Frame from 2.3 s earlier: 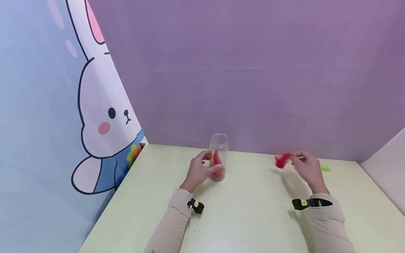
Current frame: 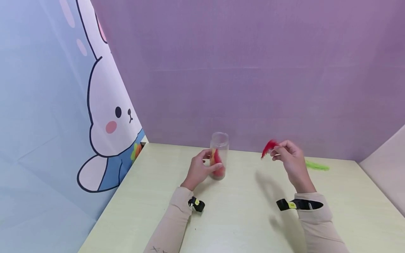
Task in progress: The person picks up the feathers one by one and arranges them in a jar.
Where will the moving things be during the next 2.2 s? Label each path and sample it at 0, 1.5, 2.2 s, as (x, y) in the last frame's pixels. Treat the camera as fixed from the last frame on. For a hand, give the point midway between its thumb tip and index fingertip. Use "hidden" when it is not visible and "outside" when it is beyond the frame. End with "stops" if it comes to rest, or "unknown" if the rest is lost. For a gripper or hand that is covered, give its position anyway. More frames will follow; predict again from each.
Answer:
red feather: (269, 146) (232, 125) (228, 136)
right hand: (274, 148) (240, 126) (232, 133)

